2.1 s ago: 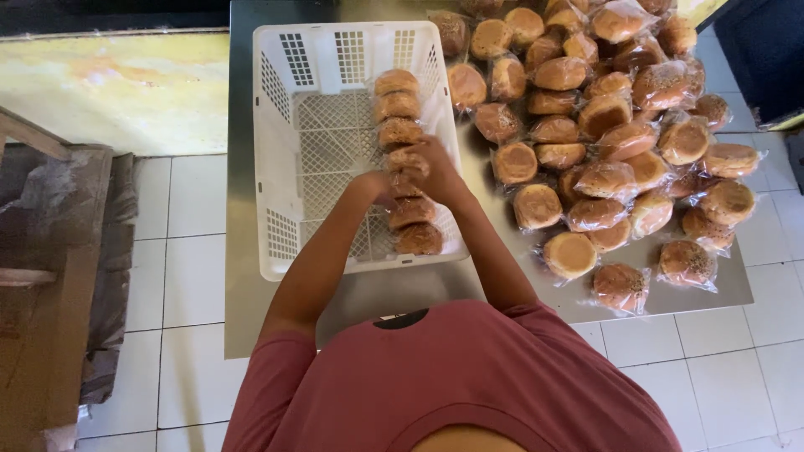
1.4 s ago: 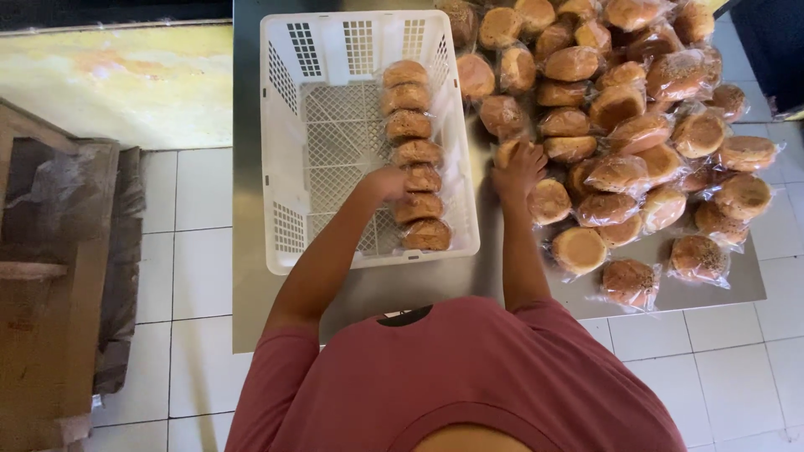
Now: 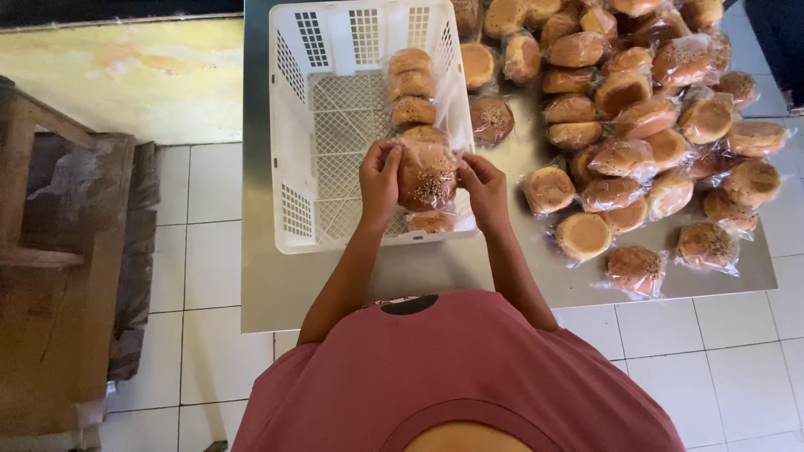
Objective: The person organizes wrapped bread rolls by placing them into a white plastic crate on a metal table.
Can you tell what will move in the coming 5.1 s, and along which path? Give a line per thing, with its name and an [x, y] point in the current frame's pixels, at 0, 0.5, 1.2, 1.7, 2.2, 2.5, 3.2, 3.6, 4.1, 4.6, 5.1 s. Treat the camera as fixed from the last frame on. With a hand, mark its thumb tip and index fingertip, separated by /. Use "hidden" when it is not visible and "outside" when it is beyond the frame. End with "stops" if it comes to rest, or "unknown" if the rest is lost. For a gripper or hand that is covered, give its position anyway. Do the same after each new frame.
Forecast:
wrapped seeded bread roll: [426, 176] [417, 180] [405, 182] [376, 171] [384, 177] [388, 184] [424, 169] [434, 169] [416, 171] [421, 172] [444, 173]
left hand: [396, 148]/[401, 147] [378, 156]/[388, 159] [364, 159]/[373, 161] [326, 170]/[336, 167] [331, 169]/[344, 169] [340, 166]/[354, 169] [394, 170]/[399, 170] [403, 170]/[406, 162] [379, 166]/[378, 156] [377, 170]/[369, 160] [409, 185]/[401, 173]
right hand: [463, 161]/[453, 163] [458, 155]/[453, 157] [447, 154]/[441, 153] [416, 174]/[411, 174] [422, 178]/[429, 167] [426, 173]/[435, 157] [457, 158]/[452, 146] [479, 157]/[460, 146] [473, 157]/[452, 144] [473, 156]/[451, 152] [496, 161]/[472, 155]

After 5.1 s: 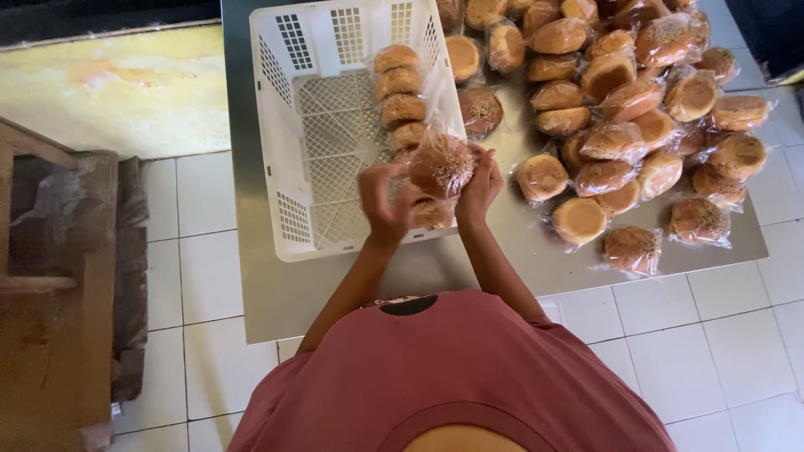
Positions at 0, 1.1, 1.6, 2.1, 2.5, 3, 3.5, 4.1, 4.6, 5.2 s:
wrapped seeded bread roll: [441, 166] [379, 215] [393, 217] [395, 217] [397, 219] [397, 219] [381, 222] stops
wrapped seeded bread roll: [541, 177] [541, 177] [541, 177] [541, 177] [542, 171] [533, 173] [403, 117] [368, 138] [369, 146] [370, 150]
left hand: [406, 180]/[398, 169] [387, 218]/[374, 192] [407, 229]/[398, 200] [412, 219]/[383, 194] [412, 219]/[382, 207] [418, 198]/[380, 184] [366, 129]/[378, 110] [329, 111]/[349, 115] stops
right hand: [492, 151]/[467, 147] [470, 150]/[447, 163] [463, 151]/[441, 166] [502, 151]/[478, 165] [520, 182]/[550, 160] [512, 173]/[546, 156] [439, 114]/[416, 101] [399, 93]/[391, 99] [396, 108]/[391, 103] [395, 115]/[389, 108]

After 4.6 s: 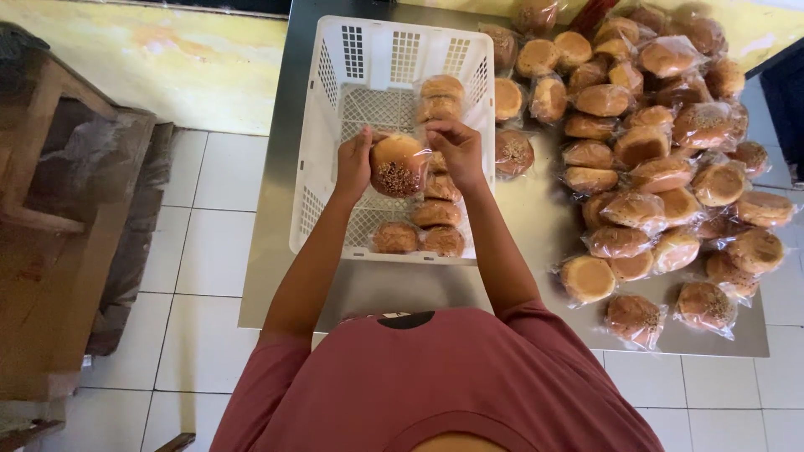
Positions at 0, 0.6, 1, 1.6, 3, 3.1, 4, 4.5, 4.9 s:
wrapped seeded bread roll: [398, 164] [398, 169] [399, 171] [396, 167] [359, 142] [368, 149] [390, 209] stops
left hand: [366, 127]/[388, 136] [369, 130]/[388, 136] [373, 131]/[390, 133] [364, 130]/[381, 133] [310, 129]/[331, 124] [323, 131]/[342, 138] [383, 182]/[369, 193] [400, 204]/[376, 211] [403, 204]/[381, 194]
right hand: [431, 133]/[427, 127] [429, 140]/[425, 133] [423, 144]/[423, 135] [422, 142]/[437, 121] [404, 162]/[407, 163] [394, 172]/[401, 143] [399, 210]/[385, 191] [397, 200]/[391, 196] [398, 178]/[399, 170]

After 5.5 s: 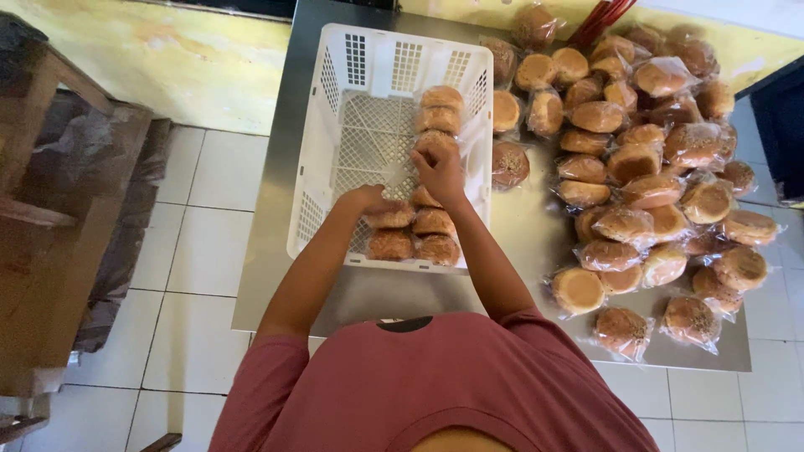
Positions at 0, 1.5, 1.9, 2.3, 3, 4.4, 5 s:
wrapped brown bread roll: [509, 164] [510, 196] [549, 199] [500, 130] [409, 155] [403, 187] [393, 192]
left hand: [404, 209]/[379, 190] [400, 196]/[382, 184] [399, 195]/[386, 183] [392, 163]/[388, 166] [366, 145]/[373, 153] [380, 151]/[384, 163] [362, 144]/[364, 155]
right hand: [412, 153]/[416, 156] [486, 193]/[514, 183] [537, 181]/[566, 188] [507, 138]/[526, 112] [437, 134]/[408, 135] [424, 145]/[426, 163] [421, 147]/[423, 167]

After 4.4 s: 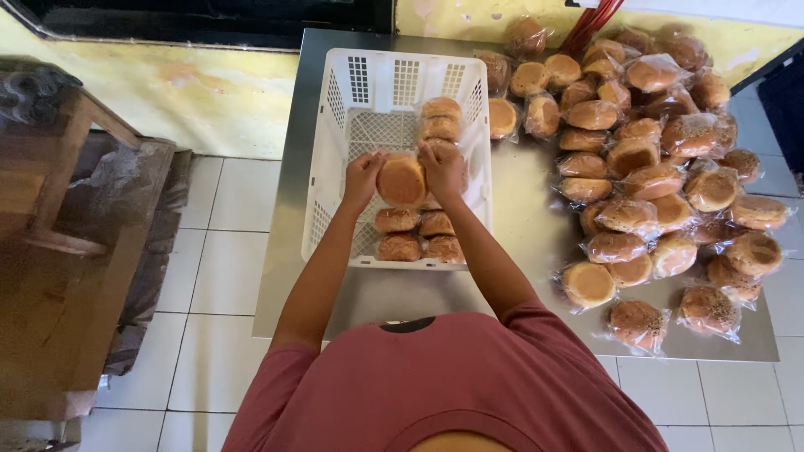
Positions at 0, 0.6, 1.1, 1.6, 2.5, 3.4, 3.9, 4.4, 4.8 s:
wrapped brown bread roll: [402, 181] [392, 185] [377, 169] [380, 159] [395, 176] [394, 175] [368, 152] [403, 153] [394, 176]
left hand: [381, 154]/[385, 166] [363, 148]/[366, 159] [335, 154]/[345, 161] [335, 155]/[345, 159] [369, 145]/[379, 150] [357, 143]/[365, 155] [322, 149]/[333, 151] [359, 148]/[370, 140] [363, 150]/[371, 159]
right hand: [421, 144]/[425, 162] [418, 145]/[421, 165] [438, 140]/[434, 162] [422, 146]/[418, 156] [428, 135]/[427, 152] [427, 142]/[425, 149] [406, 157]/[407, 167] [435, 137]/[430, 146] [423, 143]/[423, 153]

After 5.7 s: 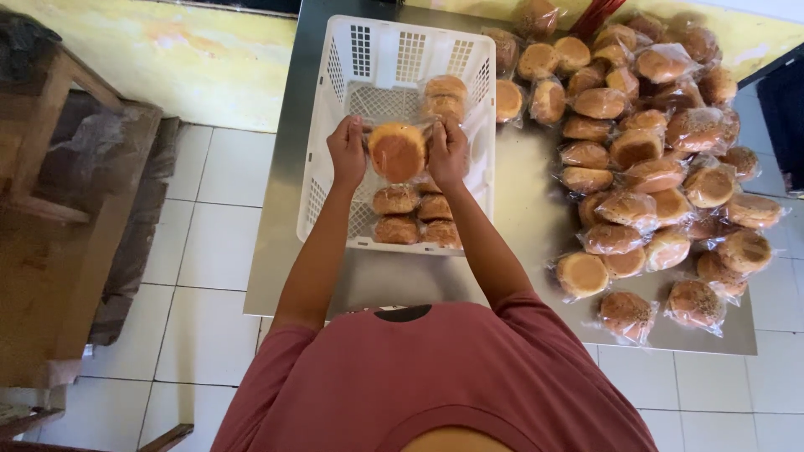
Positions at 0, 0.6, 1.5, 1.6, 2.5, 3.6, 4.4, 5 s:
wrapped brown bread roll: [397, 152] [388, 155] [392, 180] stops
wrapped seeded bread roll: [612, 240] [612, 240] [612, 240] [612, 240] [612, 240] [608, 231] [429, 120] [394, 124]
left hand: [356, 119]/[366, 130] [367, 129]/[366, 134] [391, 181]/[374, 169] [392, 183]/[374, 166] [392, 183]/[369, 165] [384, 184]/[369, 162] [399, 116]/[416, 117] [355, 118]/[360, 120]
right hand: [437, 121]/[434, 133] [421, 146]/[419, 132] [407, 183]/[412, 177] [409, 182]/[413, 176] [610, 230]/[644, 245] [589, 228]/[632, 234] [466, 107]/[453, 95] [432, 130]/[425, 123]

